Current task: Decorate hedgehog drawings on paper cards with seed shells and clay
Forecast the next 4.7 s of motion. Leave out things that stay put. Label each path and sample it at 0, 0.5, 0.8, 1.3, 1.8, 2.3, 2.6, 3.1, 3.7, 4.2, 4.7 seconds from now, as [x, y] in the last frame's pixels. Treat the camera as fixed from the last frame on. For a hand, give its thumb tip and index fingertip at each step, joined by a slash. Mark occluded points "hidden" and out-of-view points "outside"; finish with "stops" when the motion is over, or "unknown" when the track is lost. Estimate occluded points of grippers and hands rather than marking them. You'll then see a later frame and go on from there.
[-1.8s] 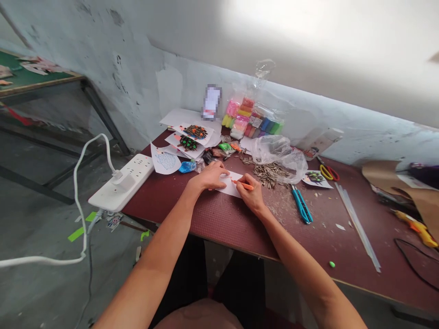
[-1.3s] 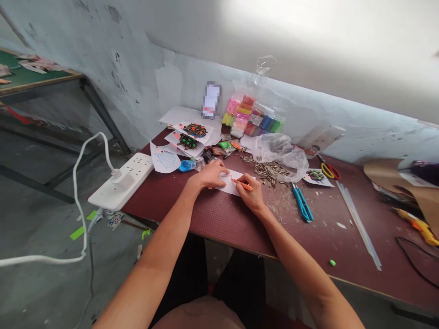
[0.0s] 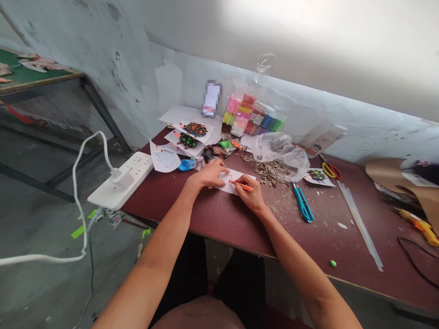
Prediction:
orange marker pen: [241, 186] [240, 185] [240, 185] [241, 187] [246, 188] [253, 187] [253, 187] [258, 186] [250, 181] [234, 178] [233, 178]
right hand: [236, 184]/[237, 187] [235, 185]/[235, 187] [235, 185]/[235, 188] [236, 186]/[236, 189] [240, 187]/[241, 191] [250, 187]/[252, 191] [250, 187]/[252, 190] [255, 185]/[258, 189] [245, 179]/[245, 184] [228, 177]/[226, 179] [228, 177]/[226, 179]

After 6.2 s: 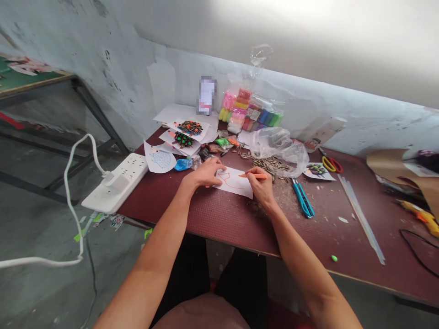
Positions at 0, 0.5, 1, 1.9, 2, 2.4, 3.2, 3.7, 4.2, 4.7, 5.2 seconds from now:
orange marker pen: [252, 175] [245, 176] [242, 175] [250, 177] [250, 177] [250, 176] [250, 176] [253, 178] [255, 181] [257, 185] [258, 188]
right hand: [249, 175]/[247, 177] [239, 174]/[238, 177] [237, 174]/[236, 176] [246, 175]/[246, 179] [247, 175]/[246, 180] [246, 175]/[245, 179] [247, 175]/[246, 179] [249, 177]/[248, 181] [251, 178]/[252, 184] [253, 183]/[253, 188] [255, 187]/[254, 192]

